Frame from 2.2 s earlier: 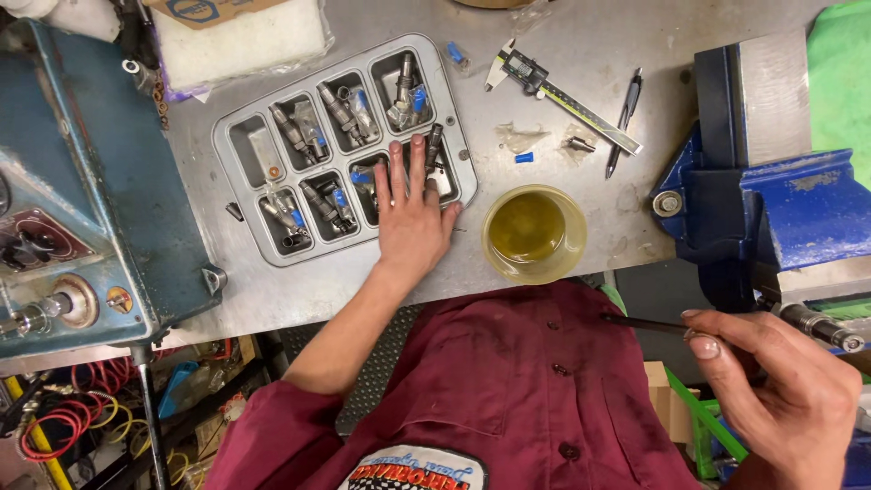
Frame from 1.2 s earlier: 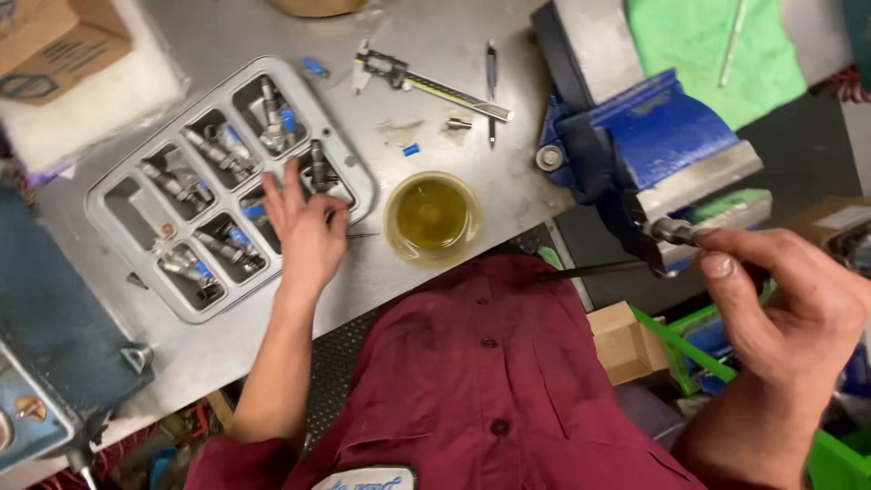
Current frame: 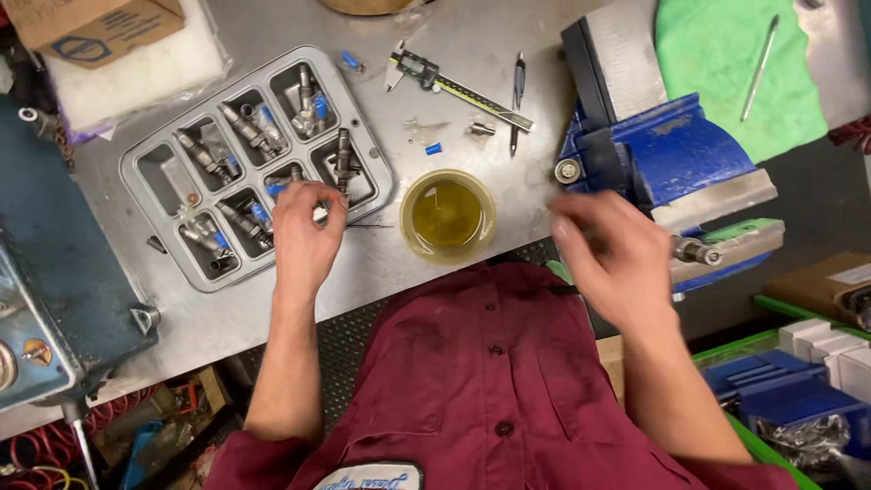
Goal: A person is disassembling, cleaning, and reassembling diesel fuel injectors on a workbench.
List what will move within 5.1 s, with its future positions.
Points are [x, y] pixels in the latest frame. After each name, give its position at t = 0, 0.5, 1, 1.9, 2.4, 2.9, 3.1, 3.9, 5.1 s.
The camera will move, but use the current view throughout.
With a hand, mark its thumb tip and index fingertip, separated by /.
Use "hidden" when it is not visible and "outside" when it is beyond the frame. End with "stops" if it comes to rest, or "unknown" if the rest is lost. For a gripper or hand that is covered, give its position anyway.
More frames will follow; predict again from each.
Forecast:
silver pen-shaped pickup tool: [759, 68] [759, 68] [788, 53] [758, 126] outside outside outside outside outside
left hand: [340, 200]/[337, 203] [344, 213]/[344, 215] [452, 218]/[454, 219] [667, 124]/[672, 126] [753, 184]/[750, 195] [707, 218]/[703, 223] [659, 231]/[658, 241] [659, 237]/[686, 232] [637, 87]/[680, 52]
right hand: [571, 216]/[565, 207] [800, 86]/[792, 82] [768, 107]/[772, 114] outside/[831, 162] [723, 199]/[729, 173] [792, 248]/[792, 234] [760, 266]/[767, 256] [787, 262]/[790, 251] [817, 245]/[820, 229]

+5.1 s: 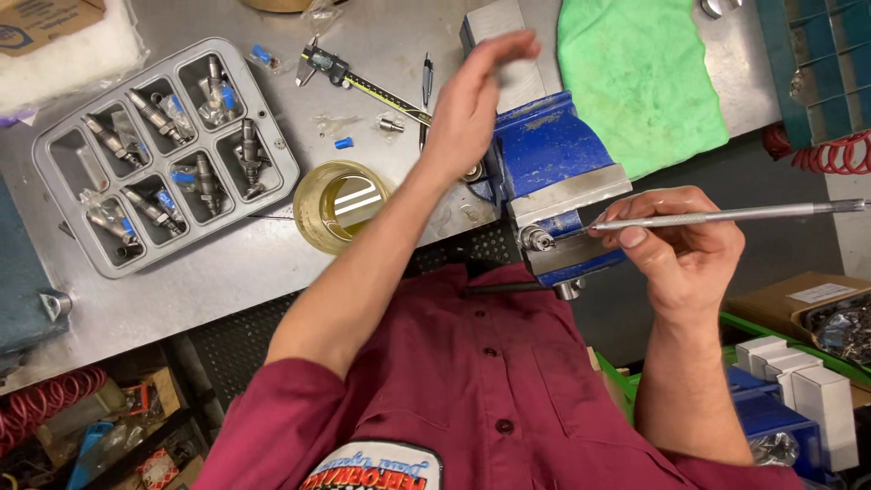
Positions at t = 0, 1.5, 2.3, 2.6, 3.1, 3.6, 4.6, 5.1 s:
silver pen-shaped pickup tool: [728, 215] [708, 235] [722, 215] [724, 35] [512, 39] outside [677, 39] [567, 57]
green rag: [637, 82] [637, 82] [637, 82] [637, 82] [637, 82] [637, 82] [647, 75] [670, 84]
small coil spring: hidden hidden hidden [497, 172] [447, 176] [448, 180] [475, 171] [465, 163]
left hand: [487, 76]/[516, 41] [533, 228]/[537, 214] [549, 214]/[552, 197] [485, 159]/[494, 143] [434, 168]/[439, 158] [432, 172]/[440, 163] [466, 163]/[467, 154] [455, 155]/[456, 145]
right hand: [625, 228]/[635, 214] [584, 242]/[595, 229] [605, 206]/[620, 187] [640, 53]/[626, 54] [498, 71]/[510, 49] [542, 34]/[553, 49] [663, 47]/[672, 40] [575, 60]/[573, 40]

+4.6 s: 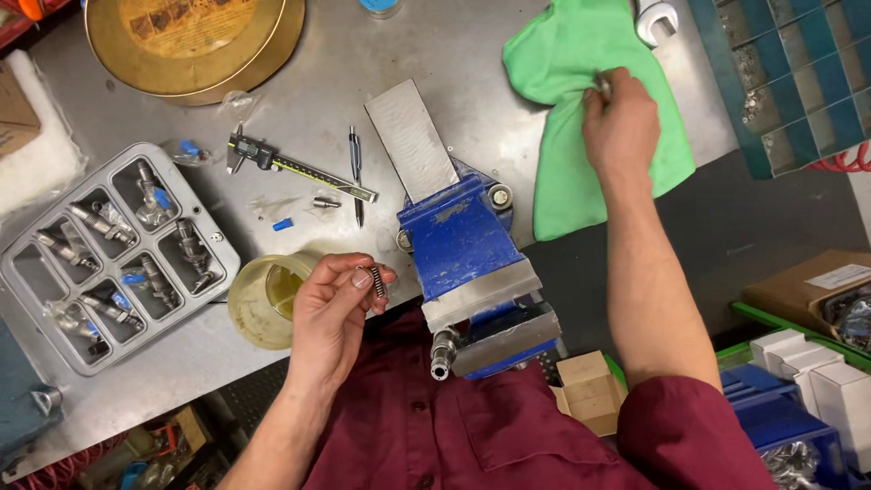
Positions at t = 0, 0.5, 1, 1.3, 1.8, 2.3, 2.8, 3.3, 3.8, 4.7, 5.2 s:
silver pen-shaped pickup tool: [603, 86] [482, 126] [449, 132] [467, 98] [440, 365] [468, 386] [518, 386] [534, 398] [527, 415] [471, 374] [471, 368]
green rag: [585, 116] [624, 112] stops
small coil spring: [378, 282] [368, 273] [350, 282] [350, 286] [366, 325] [396, 385] [407, 383] [416, 382] [425, 381] [412, 371] hidden
left hand: [367, 276]/[369, 264] [355, 267]/[357, 256] [338, 277]/[338, 264] [334, 283]/[336, 270] [355, 321]/[354, 308] [390, 385]/[385, 366] [415, 409]/[415, 415] [413, 413]/[423, 405] [432, 396]/[446, 371] [401, 389]/[415, 346] [374, 384]/[395, 357]
right hand: [589, 96]/[598, 87] [491, 128]/[485, 109] [455, 134]/[452, 123] [469, 132]/[471, 119] [423, 384]/[432, 370] [432, 390]/[438, 374] [479, 364]/[477, 360] [493, 362]/[488, 358] [482, 385]/[481, 382] [432, 378]/[434, 368] [435, 377]/[433, 362]

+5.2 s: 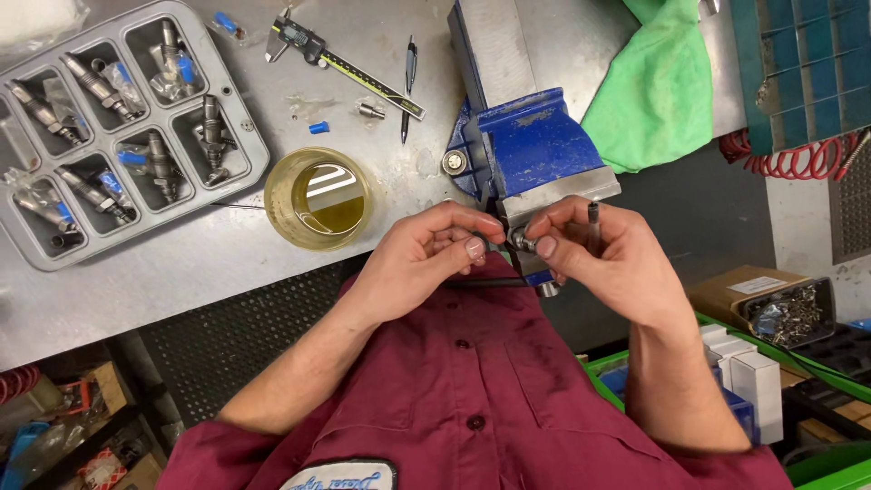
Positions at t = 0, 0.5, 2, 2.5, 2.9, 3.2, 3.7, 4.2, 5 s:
silver pen-shaped pickup tool: [593, 227] [608, 232] [618, 82] stops
steel injector nozzle: [370, 110] [370, 110] [557, 214] [573, 247] [579, 221] [558, 218] [560, 218] [589, 208] hidden
left hand: [481, 246]/[499, 226] [410, 180]/[423, 163] [606, 244]/[629, 208] [606, 266]/[606, 255] [536, 258]/[545, 231] [532, 257]/[546, 230] [531, 257]/[544, 232] [354, 191]/[360, 173] outside
right hand: [540, 246]/[534, 235] [563, 243]/[546, 232] [622, 246]/[633, 218] [648, 277]/[630, 249] [618, 243]/[607, 225] [593, 235]/[584, 221] [586, 231]/[570, 221] [609, 225]/[588, 207] [602, 219]/[599, 231]

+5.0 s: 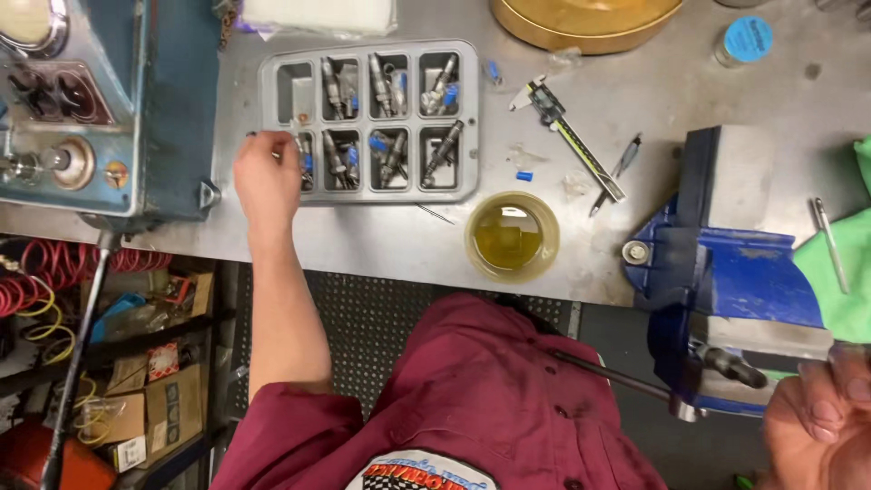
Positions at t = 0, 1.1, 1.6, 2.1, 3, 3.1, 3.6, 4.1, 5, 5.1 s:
steel injector nozzle: hidden [559, 132] [620, 212] [697, 313] outside outside outside outside [823, 389] [815, 388]
small steel spacer disc with holes: hidden hidden hidden hidden [638, 208] [650, 222] [720, 300] [802, 392] [813, 393] [812, 393]
left hand: [292, 142]/[296, 135] [279, 134]/[281, 131] [272, 163]/[272, 156] [388, 163]/[390, 160] [641, 216]/[653, 203] [715, 280]/[724, 265] [835, 431]/[849, 405] [801, 405]/[815, 389] [807, 399]/[826, 382] [808, 399]/[826, 381]
right hand: outside/[865, 398] [562, 136]/[558, 118] [579, 190]/[579, 174] [708, 310]/[695, 292] outside outside outside outside outside/[828, 375] [869, 392]/[827, 375]

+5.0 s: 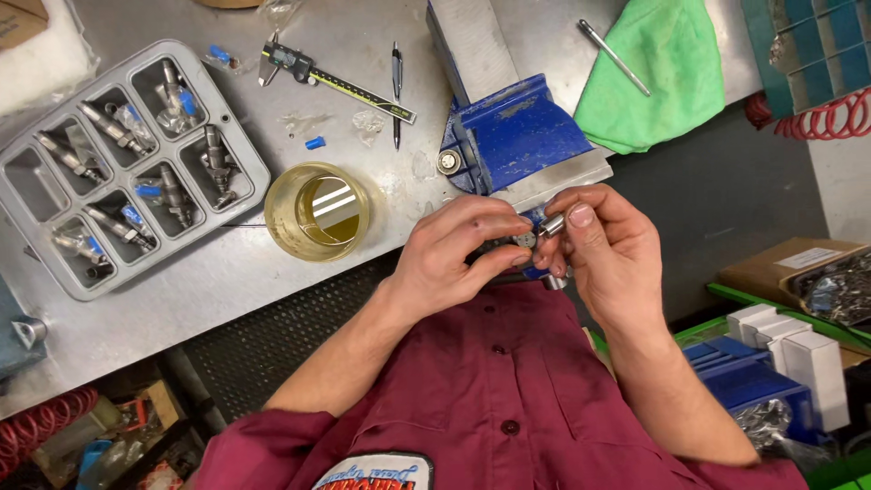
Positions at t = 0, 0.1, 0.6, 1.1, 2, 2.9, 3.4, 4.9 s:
steel injector nozzle: [554, 225] [545, 229] [535, 239] [546, 222] [554, 229] [555, 231] [549, 229] [526, 243]
small steel spacer disc with holes: [524, 240] [521, 240] [507, 241] [516, 243] [513, 247] [512, 247] [509, 249] [499, 244]
left hand: [525, 247]/[525, 225] [523, 247]/[523, 223] [518, 249]/[519, 229] [516, 251]/[516, 230] [516, 255]/[514, 236] [513, 255]/[514, 239] [511, 260]/[509, 242] [507, 252]/[513, 230]
right hand: [583, 207]/[557, 208] [575, 209]/[553, 209] [540, 231]/[544, 215] [558, 193]/[539, 215] [562, 188]/[563, 230] [560, 185]/[575, 236] [546, 182]/[568, 238] [513, 246]/[528, 237]

